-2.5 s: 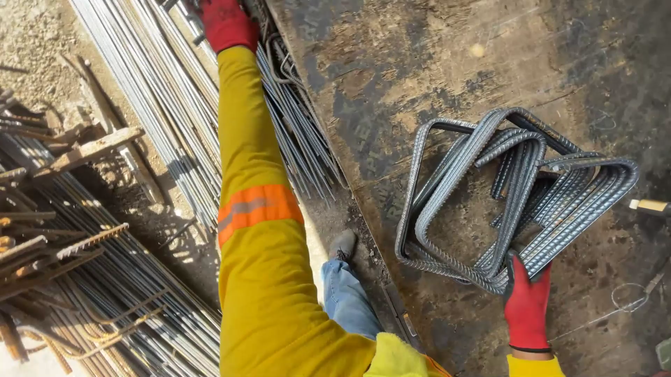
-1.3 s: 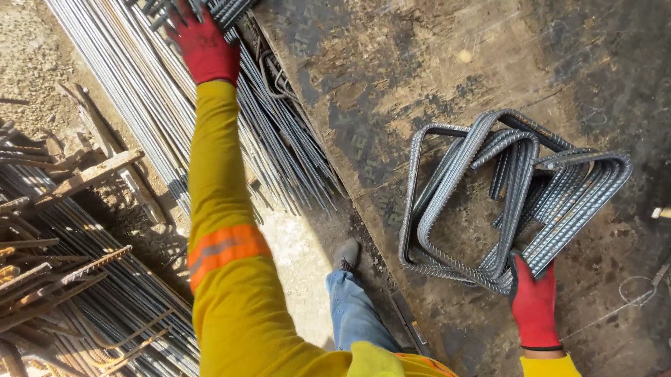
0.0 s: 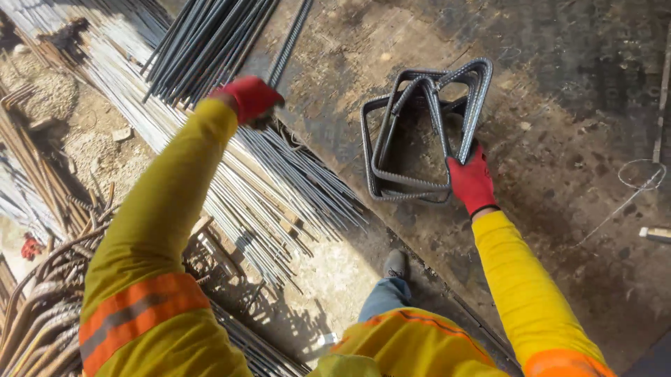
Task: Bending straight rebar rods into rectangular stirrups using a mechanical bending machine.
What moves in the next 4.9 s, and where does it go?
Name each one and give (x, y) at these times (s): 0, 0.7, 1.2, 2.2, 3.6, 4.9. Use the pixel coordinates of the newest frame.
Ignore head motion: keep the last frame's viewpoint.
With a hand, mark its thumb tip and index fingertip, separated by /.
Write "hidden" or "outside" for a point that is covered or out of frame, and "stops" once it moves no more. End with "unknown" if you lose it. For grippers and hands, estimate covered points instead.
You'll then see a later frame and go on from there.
bunch of ribbed steel rebar rods: (292, 37) (350, 255) (401, 327) (418, 321) outside outside
left hand: (281, 101)/(278, 112) outside outside (394, 317)/(409, 327) outside outside
right hand: (449, 157)/(474, 140) (395, 365)/(386, 354) outside outside unknown

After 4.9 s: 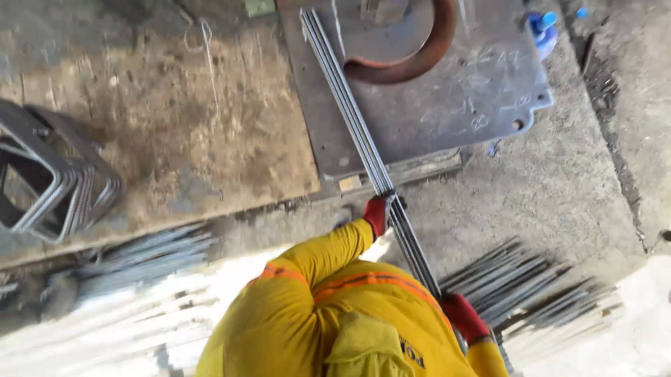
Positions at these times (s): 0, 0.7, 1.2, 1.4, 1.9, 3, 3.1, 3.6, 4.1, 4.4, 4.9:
bunch of ribbed steel rebar rods: (384, 188) (381, 180) (381, 180) (381, 179) (379, 178) (379, 181) (379, 179) (374, 176) (379, 168) (379, 167) (387, 143)
left hand: (394, 192)/(398, 195) (390, 182)/(397, 185) (390, 183)/(396, 187) (391, 184)/(393, 188) (389, 184)/(389, 185) (380, 192)/(383, 189) (378, 192)/(383, 191) (374, 179)/(378, 179) (378, 182)/(381, 181) (379, 170)/(383, 174) (372, 120)/(382, 139)
right hand: (434, 305)/(436, 311) (443, 281)/(438, 283) (443, 288)/(436, 287) (439, 284)/(435, 286) (440, 285)/(435, 283) (433, 289)/(442, 298) (432, 287)/(444, 298) (433, 294)/(431, 298) (414, 298)/(410, 299) (415, 291)/(415, 299) (469, 277)/(478, 284)

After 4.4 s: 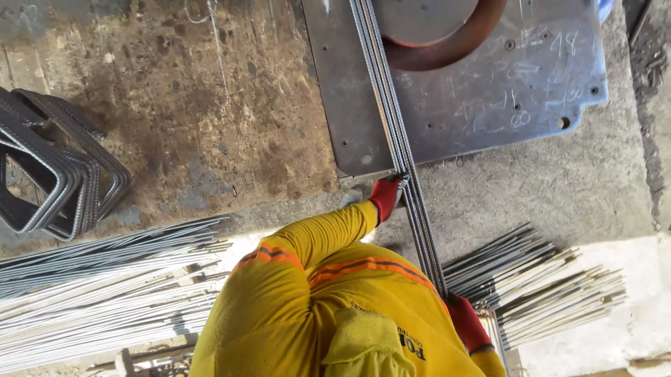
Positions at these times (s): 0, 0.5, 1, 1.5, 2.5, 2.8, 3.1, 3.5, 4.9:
bunch of ribbed steel rebar rods: (404, 168) (415, 143) (470, 65) (501, 4) outside outside outside outside outside
left hand: (403, 171)/(406, 173) (401, 118)/(408, 137) (389, 42)/(406, 43) (394, 2)/outside outside (438, 18)/(404, 28) (397, 63)/(372, 80) (375, 130)/(354, 148) (392, 198)/(382, 212)
right hand: (434, 301)/(434, 309) (492, 292)/(499, 296) (611, 114)/(627, 123) (652, 8)/outside outside outside outside outside outside

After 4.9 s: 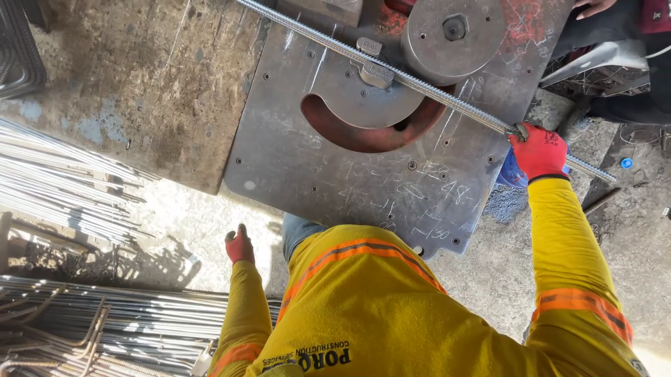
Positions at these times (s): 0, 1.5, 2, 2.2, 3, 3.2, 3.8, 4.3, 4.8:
bunch of ribbed steel rebar rods: (423, 89) (387, 85) (369, 82) (380, 84) (401, 84) (399, 87) (398, 71) (320, 40) (323, 47)
left hand: (240, 227)/(234, 232) (183, 37)/(179, 26) (224, 29)/(219, 1) (242, 29)/(243, 13) outside outside (253, 138)/(244, 140) (260, 178)/(257, 189) (266, 187)/(258, 190)
right hand: (512, 136)/(517, 128) (327, 257)/(329, 264) (305, 249)/(304, 257) (306, 247)/(309, 253) (307, 235)/(304, 240) (308, 241)/(303, 245) (462, 241)/(476, 251) (494, 116)/(512, 115) (471, 117)/(498, 107)

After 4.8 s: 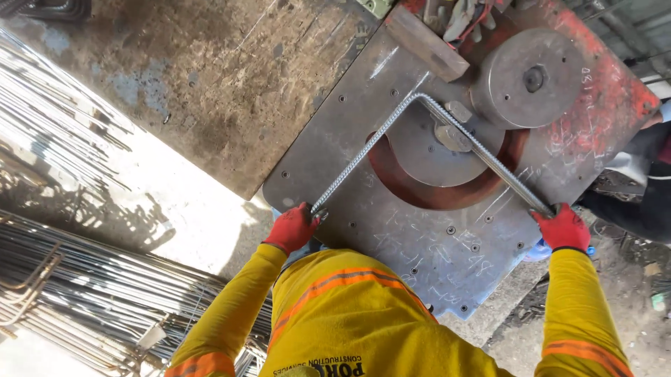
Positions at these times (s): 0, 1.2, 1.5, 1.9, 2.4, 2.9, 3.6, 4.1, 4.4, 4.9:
bunch of ribbed steel rebar rods: (421, 97) (422, 97) (427, 97) (428, 100) (428, 97) (437, 92) (441, 101) (446, 104) (448, 104) (441, 110)
left hand: (321, 218)/(309, 217) (315, 215)/(308, 213) (316, 213)/(308, 211) (312, 213)/(305, 209) (314, 204)/(305, 206) (325, 201)/(323, 205) (322, 216)/(331, 216) (329, 207)/(331, 219) (329, 206)/(328, 221) (321, 211)/(324, 226)
right hand: (532, 211)/(557, 210) (528, 203)/(549, 207) (531, 209)/(553, 210) (531, 209)/(553, 211) (530, 214)/(552, 218) (538, 214)/(554, 222) (537, 218)/(556, 226) (535, 219)/(556, 226) (535, 222)/(555, 230) (487, 252)/(498, 262)

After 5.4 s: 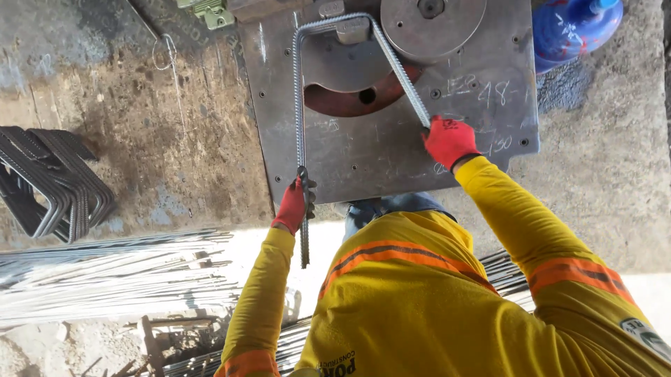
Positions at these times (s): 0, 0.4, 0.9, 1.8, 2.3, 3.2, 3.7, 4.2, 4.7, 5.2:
bunch of ribbed steel rebar rods: (304, 30) (301, 35) (297, 41) (278, 47) (287, 42) (276, 62) (236, 115) (260, 115) (261, 116) (259, 107)
left hand: (300, 177)/(316, 186) (299, 179)/(316, 187) (299, 177)/(313, 188) (287, 137)/(299, 138) (316, 66)/(317, 76) (298, 90)/(299, 97) (277, 112)/(273, 122) (310, 104)/(308, 104) (289, 123)/(285, 115) (259, 78)/(270, 85)
right hand: (422, 133)/(436, 133) (371, 151)/(388, 154) (368, 152)/(387, 153) (295, 224)/(305, 222) (300, 232)/(314, 217) (350, 252)/(355, 228) (431, 146)/(413, 124) (457, 89)/(444, 72) (370, 114)/(382, 101) (342, 113)/(360, 113)

